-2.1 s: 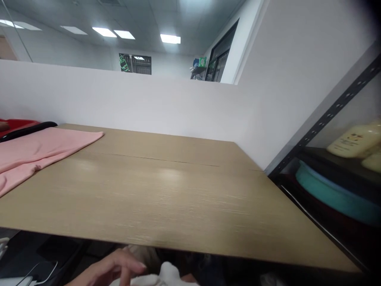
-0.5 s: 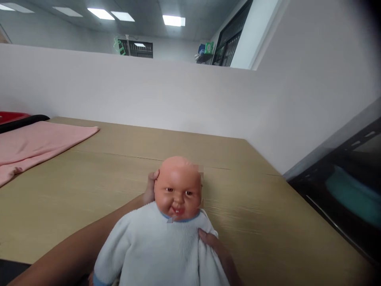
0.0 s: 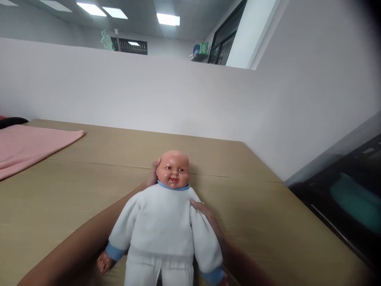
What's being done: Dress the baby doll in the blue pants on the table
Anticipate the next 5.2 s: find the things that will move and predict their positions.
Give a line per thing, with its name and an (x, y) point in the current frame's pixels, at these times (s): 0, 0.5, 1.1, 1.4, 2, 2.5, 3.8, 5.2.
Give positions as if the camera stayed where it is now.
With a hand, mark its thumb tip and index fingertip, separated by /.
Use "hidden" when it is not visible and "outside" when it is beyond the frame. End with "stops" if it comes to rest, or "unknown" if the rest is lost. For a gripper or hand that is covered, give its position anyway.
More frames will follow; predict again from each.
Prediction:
baby doll in white outfit: (163, 242) (165, 203) (166, 200) stops
left hand: (161, 158)/(177, 161) (165, 150)/(177, 156) (165, 151)/(172, 150) (166, 151)/(172, 151) (168, 150)/(178, 158) (161, 160)/(162, 160) outside outside

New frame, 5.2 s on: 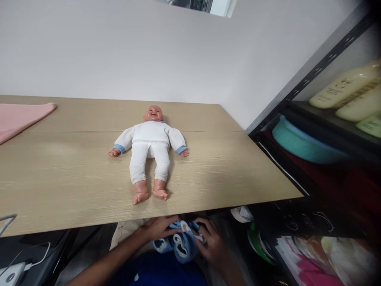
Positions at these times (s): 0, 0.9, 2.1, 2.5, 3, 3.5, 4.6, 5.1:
blue fleece overall pants: (182, 241) (151, 254) (135, 250) (137, 249) (138, 245) (147, 231) (148, 201) (152, 191)
left hand: (180, 231)/(180, 224) (157, 222)/(160, 212) (111, 268)/(133, 230) (127, 223)/(145, 209) (108, 274)/(143, 227) (132, 211)/(146, 208) (132, 193)/(133, 191) (130, 188)/(134, 174)

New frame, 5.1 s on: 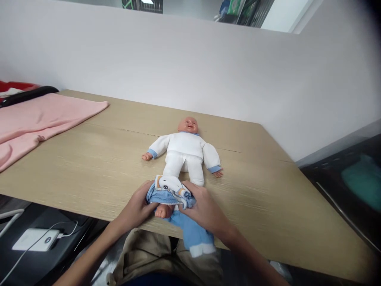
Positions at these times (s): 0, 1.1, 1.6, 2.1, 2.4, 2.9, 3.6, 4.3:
blue fleece overall pants: (182, 211) (194, 211) (200, 207) (199, 213) (197, 211) (197, 207) (201, 216) (194, 222)
left hand: (159, 199)/(164, 185) (192, 198)/(189, 186) (193, 206)/(194, 202) unknown
right hand: (179, 205)/(176, 195) (204, 196)/(200, 190) (216, 192)/(203, 189) (207, 209)/(203, 204) (212, 204)/(200, 206) (220, 209)/(200, 203) (215, 219)/(218, 207) (212, 220)/(211, 209)

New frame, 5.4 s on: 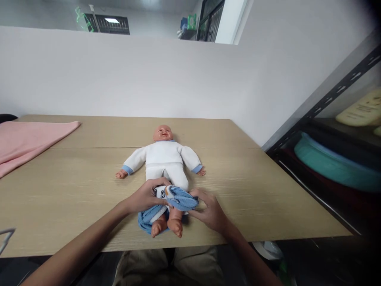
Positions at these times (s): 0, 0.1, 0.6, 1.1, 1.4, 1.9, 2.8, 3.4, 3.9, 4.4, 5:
blue fleece overall pants: (168, 203) (169, 202) (174, 202) (170, 198) (169, 192) (165, 188) (168, 184) (169, 185) (173, 184) (170, 185) (166, 189)
left hand: (174, 203)/(171, 193) (175, 203)/(171, 194) (162, 203)/(158, 191) (147, 189)/(145, 192) (149, 178)/(147, 180) (149, 173)/(147, 173) (151, 160)/(152, 165) (150, 161)/(148, 165) (151, 161)/(154, 163) (152, 166)/(154, 162) (145, 159)/(149, 162)
right hand: (186, 208)/(188, 203) (183, 207)/(189, 201) (189, 182)/(187, 182) (179, 176)/(180, 176) (180, 169)/(181, 170) (178, 167)/(180, 172) (172, 157)/(173, 158) (185, 162)/(186, 165) (188, 158)/(188, 162) unknown

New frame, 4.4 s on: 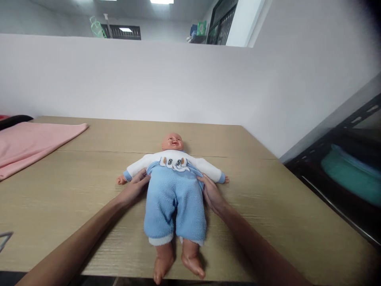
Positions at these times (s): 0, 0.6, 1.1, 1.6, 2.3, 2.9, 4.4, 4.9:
blue fleece overall pants: (175, 199) (170, 203) (173, 201) (173, 201) (172, 201) (169, 192) (168, 201) (169, 197)
left hand: (156, 176)/(159, 171) (149, 168)/(153, 171) (152, 167)/(154, 167) (151, 165)/(153, 169) (149, 167)/(150, 170) (149, 174)/(150, 171) (149, 154)/(149, 158) unknown

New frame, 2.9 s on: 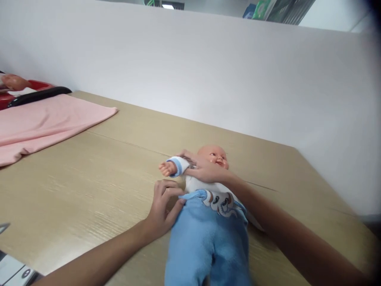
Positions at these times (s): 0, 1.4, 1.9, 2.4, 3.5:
baby doll in white outfit: (213, 218) (210, 214) (210, 214) (210, 214) (203, 208)
blue fleece overall pants: (210, 241) (199, 242) (205, 243) (201, 238) (202, 246)
left hand: (181, 197)/(184, 196) (184, 168)/(179, 170) unknown
right hand: (181, 171)/(174, 164) (193, 182)/(196, 169) (198, 179)/(204, 173) (201, 175)/(208, 173) (261, 227)/(265, 212)

